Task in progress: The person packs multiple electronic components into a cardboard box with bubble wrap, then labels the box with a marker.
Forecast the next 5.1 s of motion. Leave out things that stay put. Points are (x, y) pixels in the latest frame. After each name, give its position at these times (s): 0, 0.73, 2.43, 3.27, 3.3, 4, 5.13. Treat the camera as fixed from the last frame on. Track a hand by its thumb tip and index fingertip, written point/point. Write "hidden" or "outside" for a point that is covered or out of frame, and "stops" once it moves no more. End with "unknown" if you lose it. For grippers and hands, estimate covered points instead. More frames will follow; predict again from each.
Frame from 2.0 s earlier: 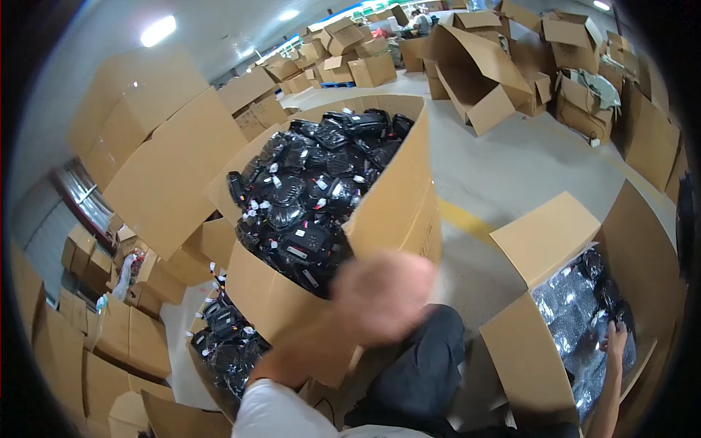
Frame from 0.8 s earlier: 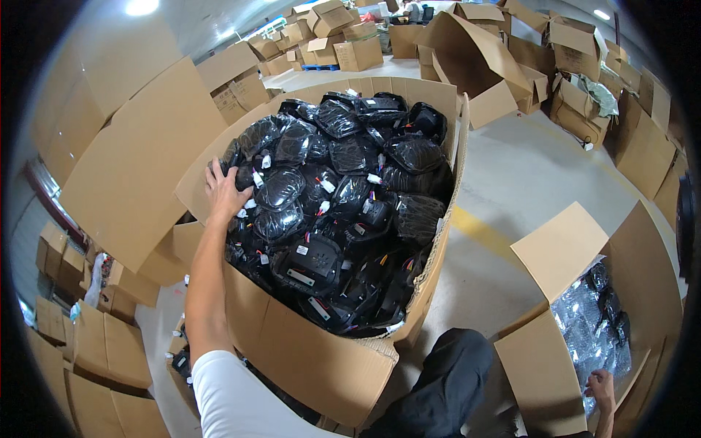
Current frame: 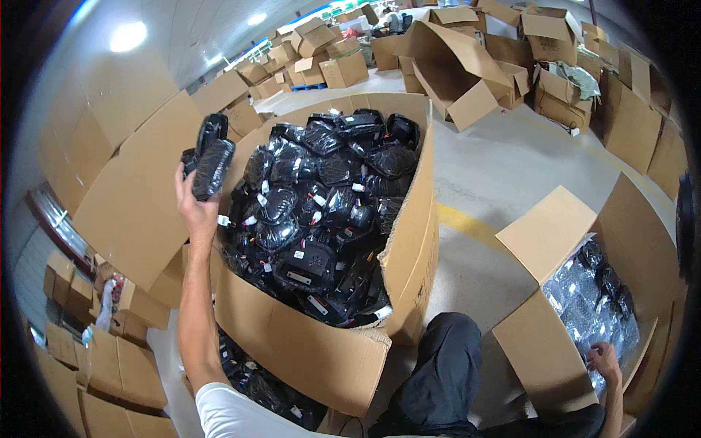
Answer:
black plastic-wrapped electronic component: (209, 137) hidden (574, 293) (582, 277) stops
black plastic-wrapped electronic component: (212, 171) hidden (604, 240) (581, 240) (587, 244) (593, 291) (590, 290)
left hand: (213, 185)/(195, 167) (649, 241)/(677, 232) (588, 246)/(578, 237) (579, 253)/(568, 245) (582, 260)/(573, 247) (555, 313)/(558, 305) (339, 245)/(331, 236)

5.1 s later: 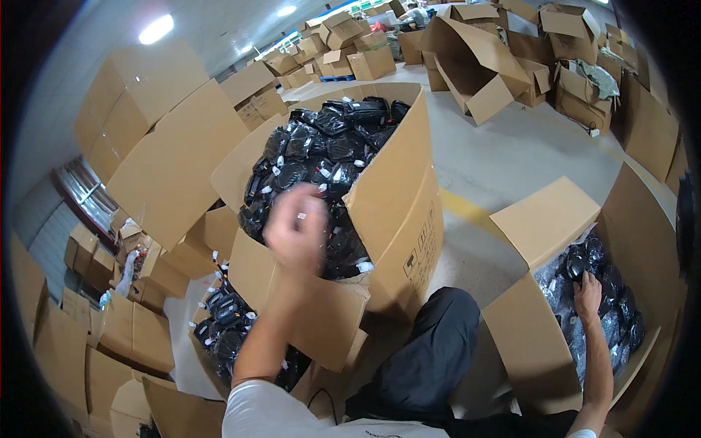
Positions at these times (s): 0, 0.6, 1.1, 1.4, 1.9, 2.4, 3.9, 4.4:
black plastic-wrapped electronic component: hidden hidden (324, 155) (574, 265) (615, 332) (606, 328) stops
black plastic-wrapped electronic component: hidden (297, 216) (277, 121) (558, 167) (572, 222) (575, 262) (611, 358) (611, 358)
left hand: (317, 200)/(314, 194) (303, 232)/(298, 226) (271, 144)/(279, 131) (566, 205)/(568, 193) (581, 229)/(578, 237) (581, 254)/(576, 264) (553, 337)/(546, 333) (358, 263)/(354, 228)
right hand: (578, 285)/(586, 271) (569, 300)/(578, 282) (575, 281)/(589, 251) (601, 282)/(606, 254) (629, 329)/(622, 327) (612, 320)/(637, 304) (563, 362)/(563, 364) (569, 352)/(567, 362)

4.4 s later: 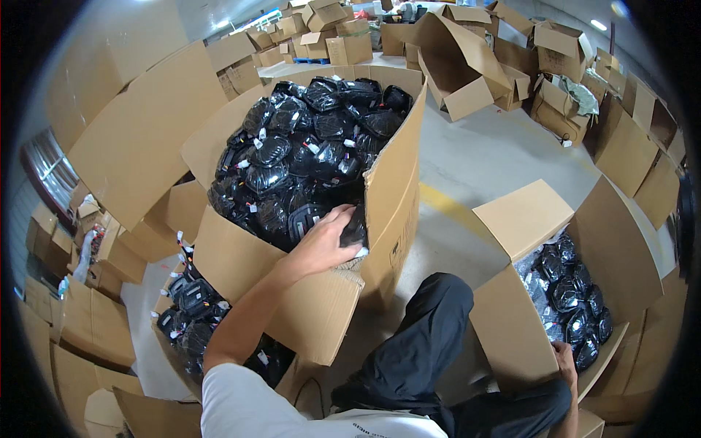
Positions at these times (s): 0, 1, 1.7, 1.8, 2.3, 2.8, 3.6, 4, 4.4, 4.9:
black plastic-wrapped electronic component: (353, 227) (325, 239) (312, 235) (307, 233) (229, 149) outside (617, 238) (601, 250) (600, 238) (600, 260)
black plastic-wrapped electronic component: (307, 222) (307, 227) (277, 181) (273, 175) (254, 143) (526, 5) (621, 271) (580, 305) (586, 286) (570, 270)
black plastic-wrapped electronic component: hidden hidden hidden hidden (264, 198) (536, 135) (570, 281) (569, 321) (574, 298) (555, 286)
left hand: (358, 247)/(354, 211) (310, 252)/(320, 213) (300, 251)/(310, 218) (298, 247)/(310, 216) (224, 162)/(227, 149) outside (600, 242)/(607, 256) (576, 223)/(593, 250) (578, 218)/(599, 243) (575, 251)/(582, 235)
right hand: (547, 344)/(545, 353) (552, 348)/(549, 354) (546, 342)/(545, 347) (547, 341)/(546, 343) (549, 346)/(546, 351) (592, 275)/(596, 254) (613, 307)/(622, 296) (612, 282)/(620, 268) (605, 273)/(611, 271) (627, 264)/(638, 255)

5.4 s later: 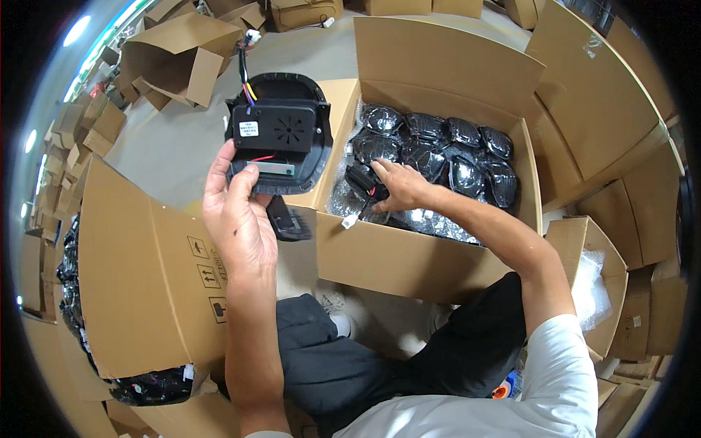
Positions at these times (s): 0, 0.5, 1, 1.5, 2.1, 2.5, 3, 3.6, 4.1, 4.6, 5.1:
black plastic-wrapped electronic component: (367, 183) (386, 138) (367, 197) (410, 174) (382, 190) (381, 191) (357, 198) stops
black plastic-wrapped electronic component: (279, 134) (283, 143) (305, 134) (302, 139) (293, 146) (315, 143) (347, 153) (407, 179) (434, 209) (412, 208) (411, 208)
black plastic-wrapped electronic component: (288, 221) (280, 225) (307, 213) (290, 221) (281, 228) (315, 217) (325, 228) (327, 226) (326, 226) (330, 219) (378, 190)
left hand: (249, 166)/(234, 143) (247, 176)/(236, 152) (271, 162)/(258, 140) (263, 166)/(253, 142) (251, 176)/(241, 151) (275, 169)/(263, 145) (313, 161)/(309, 146) (303, 161)/(303, 150) (309, 163)/(309, 151) (308, 158)/(306, 144) (277, 134)/(292, 112)
right hand: (380, 208)/(377, 163) (413, 124)/(409, 136) (367, 184)/(383, 175) (408, 157)/(420, 159) (389, 169)/(399, 174) (368, 199)/(384, 205) (375, 180)/(354, 157) (432, 160)/(422, 170) (450, 187)/(446, 197) (427, 206)/(442, 203) (405, 217)/(401, 185)

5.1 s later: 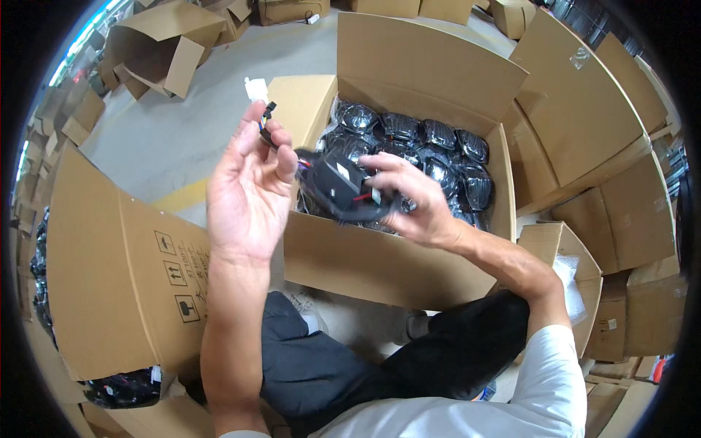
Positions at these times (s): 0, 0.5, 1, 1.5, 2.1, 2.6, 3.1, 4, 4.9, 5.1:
black plastic-wrapped electronic component: (346, 187) (433, 205) (422, 223) (434, 210) stops
black plastic-wrapped electronic component: hidden hidden hidden hidden (142, 365) (39, 266) (552, 133) (482, 232) stops
left hand: (244, 126)/(262, 104) (402, 232)/(389, 228) (387, 223)/(374, 209) (170, 415)/(151, 405) (92, 365)/(97, 357) unknown
right hand: (374, 217)/(370, 184) (440, 173)/(430, 182) (415, 201)/(426, 203) (441, 190)/(449, 191) (435, 205)/(439, 200) (405, 237)/(389, 213) (547, 136)/(505, 121) (485, 213)/(480, 215) (487, 214)/(489, 211) (489, 211)/(490, 210)

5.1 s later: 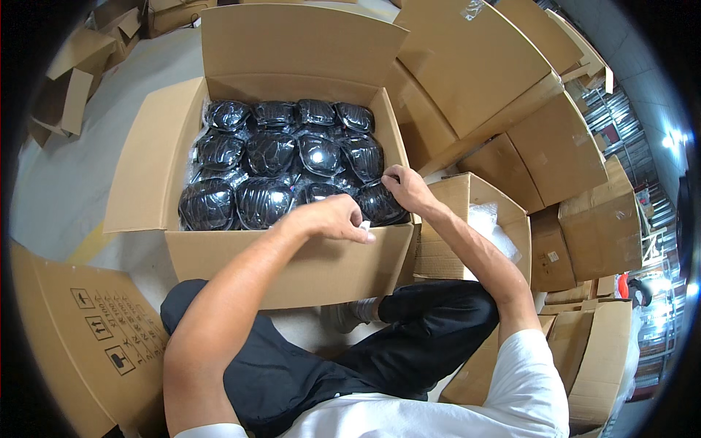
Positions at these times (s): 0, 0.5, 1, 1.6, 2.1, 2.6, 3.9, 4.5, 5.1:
clear bubble wrap sheet: (493, 230) (493, 230) (493, 230) (493, 230) (493, 252) (493, 250) (317, 213) (223, 169) (272, 137)
left hand: (363, 237)/(354, 230) (356, 222)/(348, 218) (317, 222)/(324, 199) (324, 227)/(325, 219) (327, 234)/(326, 214) (353, 271)/(354, 248) (162, 142)/(115, 84) (134, 77)/(133, 89) (159, 159)/(169, 154)
right hand: (383, 179)/(386, 177) (383, 223)/(383, 177) (380, 222)/(389, 193) (474, 243)/(492, 230) (506, 199)/(500, 203) (463, 238)/(461, 243) (354, 108)/(355, 101) (335, 114)/(336, 103) (374, 186)/(371, 183)

